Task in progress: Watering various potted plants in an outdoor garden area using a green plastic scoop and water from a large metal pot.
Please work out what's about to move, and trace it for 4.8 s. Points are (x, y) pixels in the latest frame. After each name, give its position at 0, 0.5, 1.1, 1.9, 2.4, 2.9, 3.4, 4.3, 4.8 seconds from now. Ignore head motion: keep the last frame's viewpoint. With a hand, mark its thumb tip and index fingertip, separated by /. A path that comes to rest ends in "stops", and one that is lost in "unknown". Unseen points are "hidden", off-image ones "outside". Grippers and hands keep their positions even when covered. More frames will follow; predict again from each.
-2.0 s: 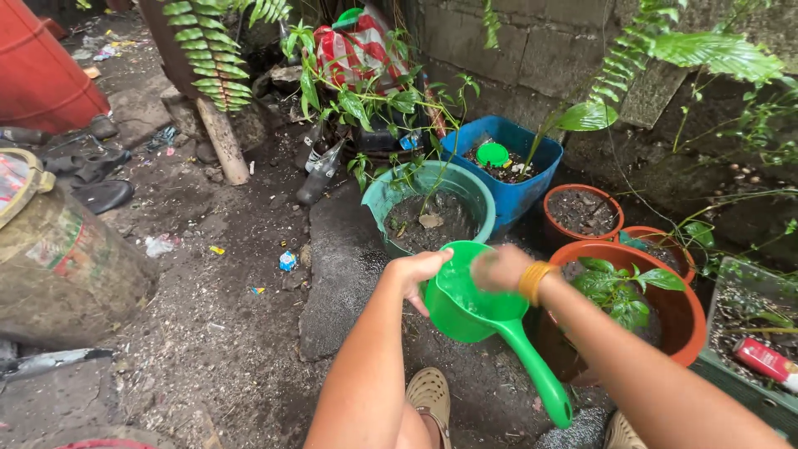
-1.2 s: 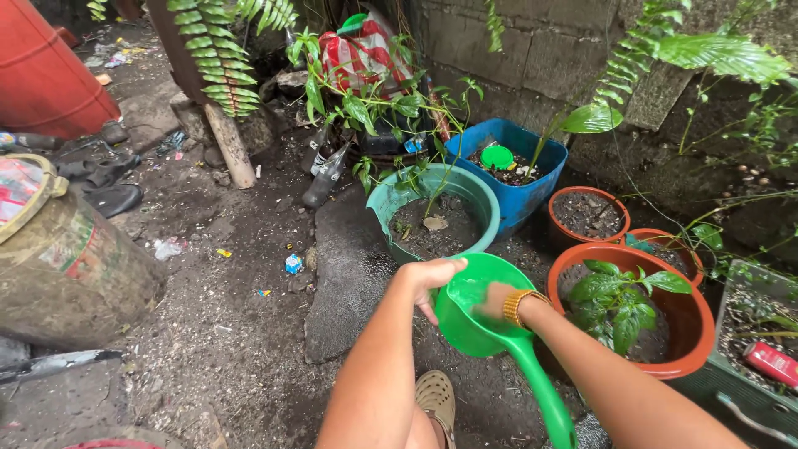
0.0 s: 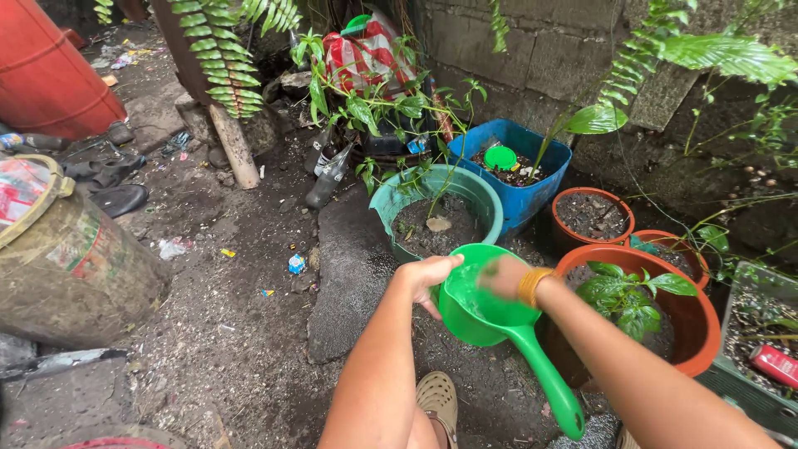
green plastic scoop: (489, 301) (493, 301) (492, 299) (498, 298) (500, 299) (495, 303) (498, 299) (529, 305) (521, 298)
left hand: (462, 257)/(464, 274) (462, 259)/(464, 276) (464, 257)/(469, 277) (466, 257)/(469, 275) (468, 257)/(470, 274) (469, 259)/(470, 274) (469, 256)/(469, 273) (501, 256)/(501, 274) (494, 264)/(486, 275)
right hand: (478, 281)/(482, 277) (479, 220)/(471, 224) (482, 213)/(472, 210) (483, 227)/(480, 230) (481, 221)/(476, 219) (481, 296)/(492, 301) (483, 296)/(495, 296) (515, 307)/(521, 298) (510, 305)/(520, 303)

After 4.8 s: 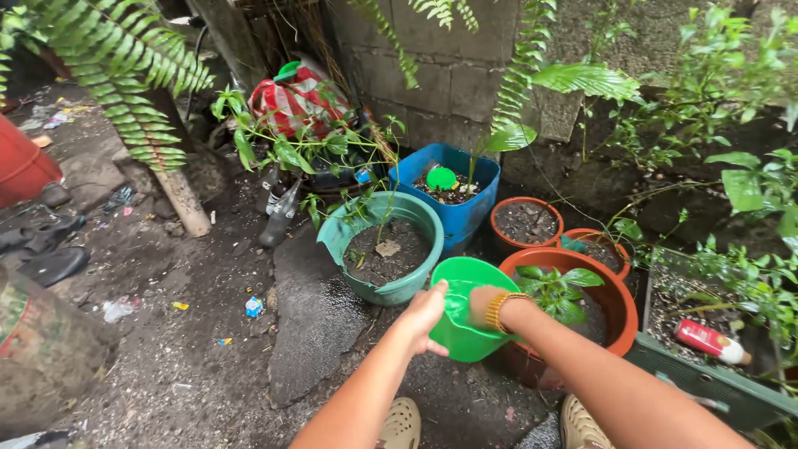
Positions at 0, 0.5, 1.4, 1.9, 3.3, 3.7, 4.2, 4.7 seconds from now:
green plastic scoop: (474, 311) (484, 314) (484, 303) (488, 306) (501, 304) (494, 305) (497, 305) (493, 314)
left hand: (443, 282)/(440, 293) (445, 283)/(445, 294) (451, 274)/(442, 282) (445, 272)/(440, 280) (457, 271)/(462, 282) (456, 273)/(454, 283) (454, 271)/(460, 280) (454, 279)/(456, 289)
right hand: (468, 318)/(478, 315) (495, 272)/(495, 272) (478, 312)/(488, 307) (488, 250)/(482, 255) (500, 227)/(495, 227) (481, 311)/(488, 304) (506, 228)/(501, 213) (469, 313)/(478, 318)

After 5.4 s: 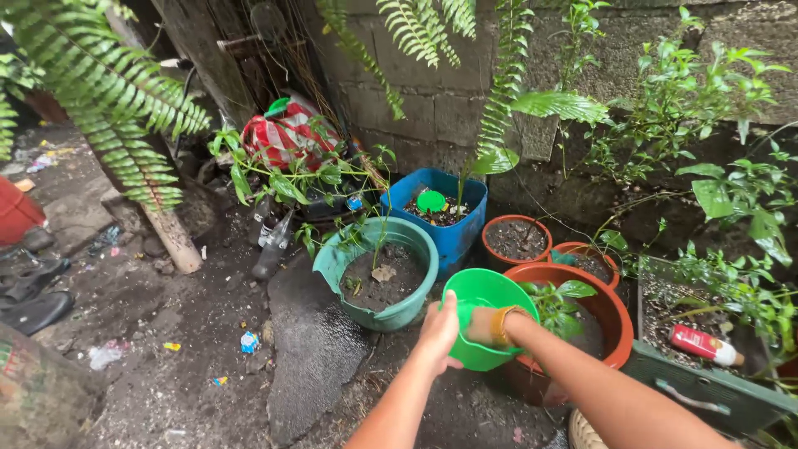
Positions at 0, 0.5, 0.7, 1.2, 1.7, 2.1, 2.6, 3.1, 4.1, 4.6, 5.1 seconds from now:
green plastic scoop: (486, 321) (480, 313) (483, 317) (480, 316) (488, 315) (470, 310) (478, 306) (455, 324) (458, 312) (463, 307) (463, 302)
left hand: (449, 291)/(445, 300) (441, 288)/(440, 297) (448, 288)/(444, 299) (441, 287)/(438, 298) (445, 287)/(451, 297) (427, 283)/(435, 290) (452, 276)/(448, 271) (481, 310)/(473, 321) (480, 297)/(471, 302) (455, 288)/(452, 284) (483, 272)/(480, 282)
right hand: (471, 329)/(475, 332) (477, 300)/(476, 299) (468, 332)/(481, 334) (483, 270)/(476, 270) (475, 245)/(471, 251) (498, 300)/(508, 289) (510, 285)/(512, 274) (492, 297)/(489, 290) (495, 291)/(495, 284) (496, 288)/(497, 283) (496, 283)/(497, 277)

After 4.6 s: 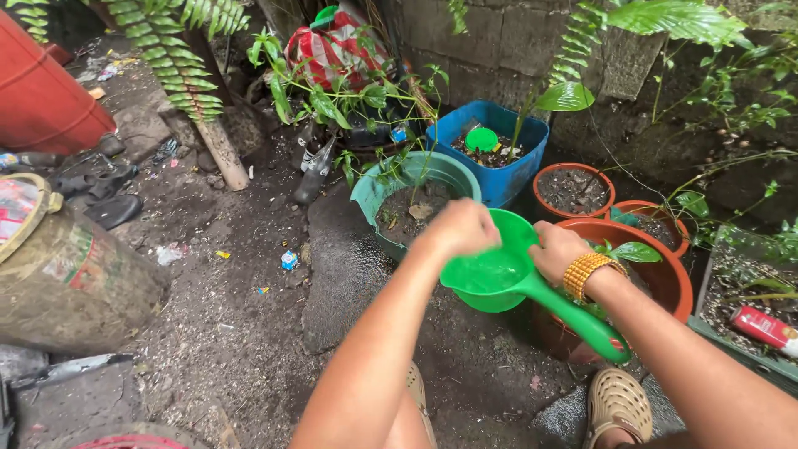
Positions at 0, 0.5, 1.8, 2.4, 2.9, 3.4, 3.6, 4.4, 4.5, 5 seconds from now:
green plastic scoop: (494, 263) (494, 258) (496, 250) (493, 257) (502, 242) (497, 251) (496, 258) (501, 253) (500, 250) (507, 243)
left hand: (488, 242)/(486, 237) (523, 229)/(517, 238) (452, 155)/(447, 154) (506, 277)/(501, 267) (449, 151)/(439, 142) (490, 257)/(487, 254) (523, 276)/(519, 269) (470, 197)/(469, 197) (488, 244)/(487, 241) (514, 171)/(508, 189)
right hand: (535, 247)/(536, 242) (535, 243)/(538, 235) (542, 242)/(545, 232) (538, 243)/(539, 234) (550, 233)/(549, 222) (543, 239)/(544, 228) (542, 242)/(545, 237) (546, 241)/(547, 227) (545, 240)/(546, 226) (551, 234)/(551, 220)

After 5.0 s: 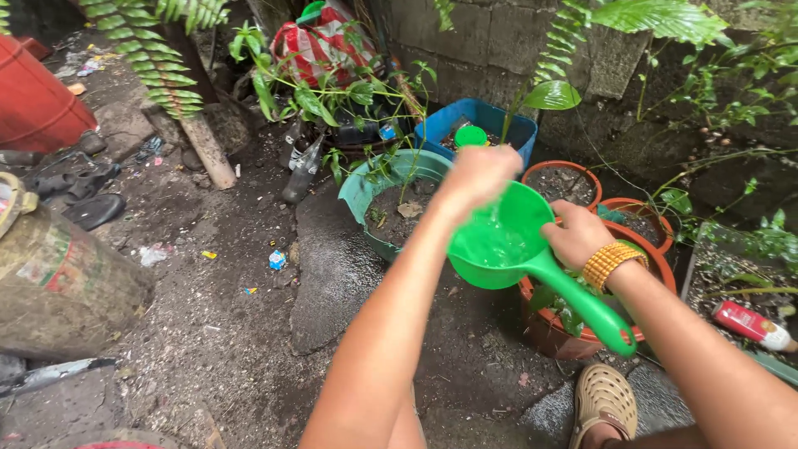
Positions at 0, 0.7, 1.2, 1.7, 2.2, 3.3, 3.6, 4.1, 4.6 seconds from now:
left hand: (508, 165)/(502, 184) (495, 263)/(493, 256) (466, 153)/(464, 156) (487, 243)/(485, 241) (529, 217)/(523, 223) (534, 212)/(522, 224) (413, 171)/(408, 167) (499, 267)/(497, 260) (443, 159)/(437, 159)

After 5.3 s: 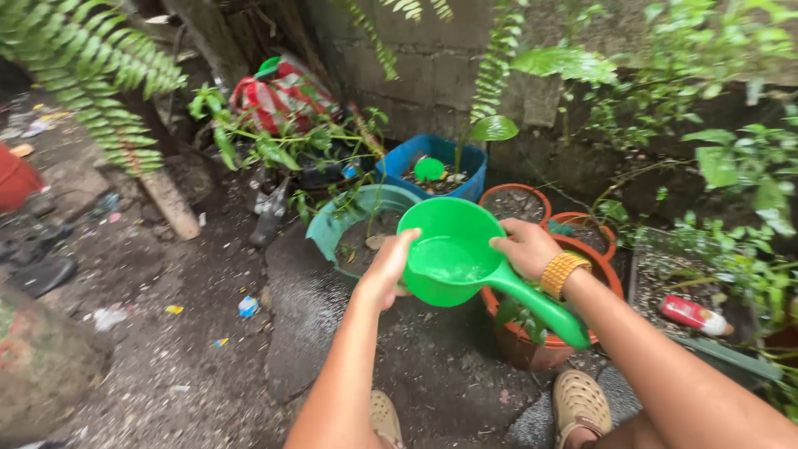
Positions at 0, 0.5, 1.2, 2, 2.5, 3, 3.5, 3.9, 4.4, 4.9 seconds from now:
green plastic scoop: (453, 253) (477, 262) (475, 275) (479, 243) (473, 232) (475, 250) (463, 246) (456, 241) (474, 248) (486, 254)
left hand: (418, 231)/(423, 237) (448, 235)/(445, 238) (449, 237)/(435, 238) (442, 210)/(453, 220) (455, 220)/(425, 220) (438, 215)/(444, 220) (428, 212)/(435, 222) (420, 210)/(432, 219) (450, 219)/(424, 217) (452, 218)/(432, 224)
right hand: (495, 242)/(493, 232) (480, 270)/(480, 256) (499, 232)/(510, 254) (525, 241)/(525, 245) (514, 231)/(521, 224) (466, 266)/(478, 269) (545, 190)/(561, 200) (557, 202)/(553, 188) (481, 250)/(477, 233) (490, 238)/(504, 244)

